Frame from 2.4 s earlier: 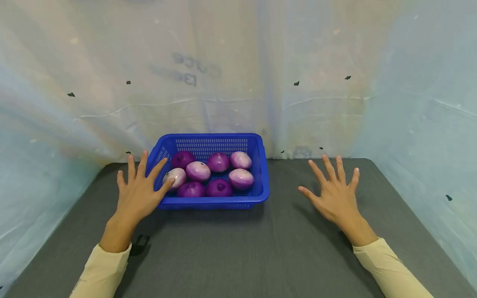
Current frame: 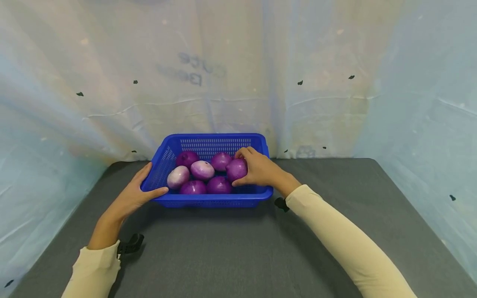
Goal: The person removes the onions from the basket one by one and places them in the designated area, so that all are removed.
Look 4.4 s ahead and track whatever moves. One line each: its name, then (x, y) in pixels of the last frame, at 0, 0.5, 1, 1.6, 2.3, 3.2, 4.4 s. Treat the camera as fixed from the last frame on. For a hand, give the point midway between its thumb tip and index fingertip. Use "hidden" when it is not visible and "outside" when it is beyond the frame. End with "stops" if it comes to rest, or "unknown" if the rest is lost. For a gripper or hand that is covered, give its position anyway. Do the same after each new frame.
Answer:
peeled purple onion: (237, 171) (238, 168) (243, 163) (277, 153) (290, 158) (289, 167) (289, 167)
right hand: (230, 172) (234, 169) (236, 162) (271, 153) (286, 157) (286, 165) (287, 166)

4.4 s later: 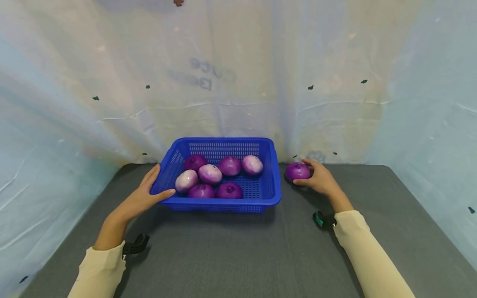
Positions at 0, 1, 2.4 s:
right hand: (296, 171) (279, 158) (244, 168)

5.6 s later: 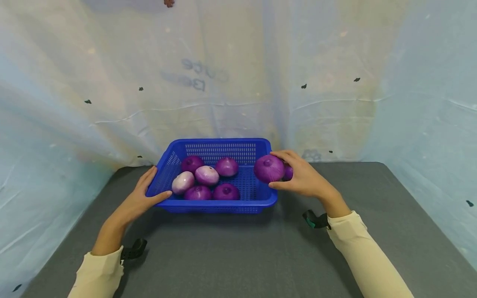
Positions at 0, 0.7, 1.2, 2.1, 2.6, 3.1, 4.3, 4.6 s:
peeled purple onion: (269, 169) (273, 168) (285, 163) (310, 155) (315, 156) (321, 158) (322, 172) (322, 172)
right hand: (267, 170) (272, 169) (284, 164) (309, 156) (314, 157) (320, 158) (322, 172) (321, 171)

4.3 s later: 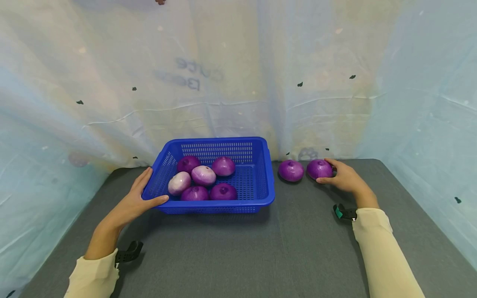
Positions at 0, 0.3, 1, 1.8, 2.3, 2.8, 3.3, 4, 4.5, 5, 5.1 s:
right hand: (319, 169) (318, 169) (319, 160) (302, 157) (268, 162) (230, 173) (224, 186) (223, 193) (224, 191) (224, 186) (221, 189)

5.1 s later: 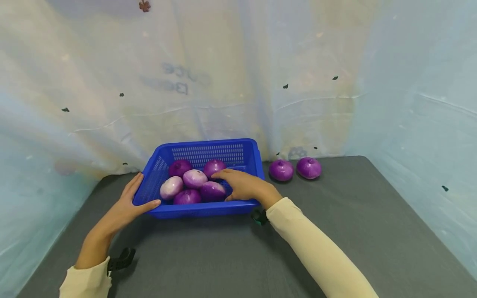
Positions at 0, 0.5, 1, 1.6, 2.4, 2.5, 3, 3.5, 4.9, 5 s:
peeled dark purple onion: (212, 192) (215, 195) (212, 177) (206, 195) (217, 190) (223, 190) (229, 188) (243, 182) (271, 160) (275, 159)
right hand: (213, 191) (205, 201) (206, 178) (207, 194) (214, 191) (219, 190) (225, 190) (239, 182) (271, 161) (273, 159)

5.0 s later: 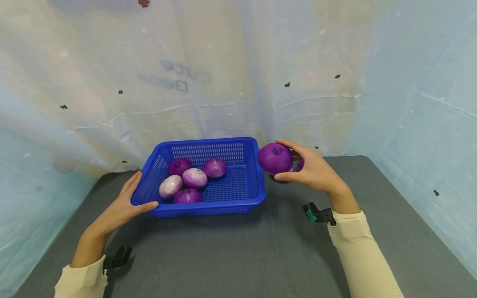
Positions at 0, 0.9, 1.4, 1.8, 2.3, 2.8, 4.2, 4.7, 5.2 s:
peeled dark purple onion: (276, 159) (295, 151) (314, 145) (324, 144) (331, 145) (335, 150) (337, 167) stops
right hand: (274, 160) (292, 152) (311, 145) (322, 143) (329, 144) (334, 148) (338, 166) (339, 166) (340, 156)

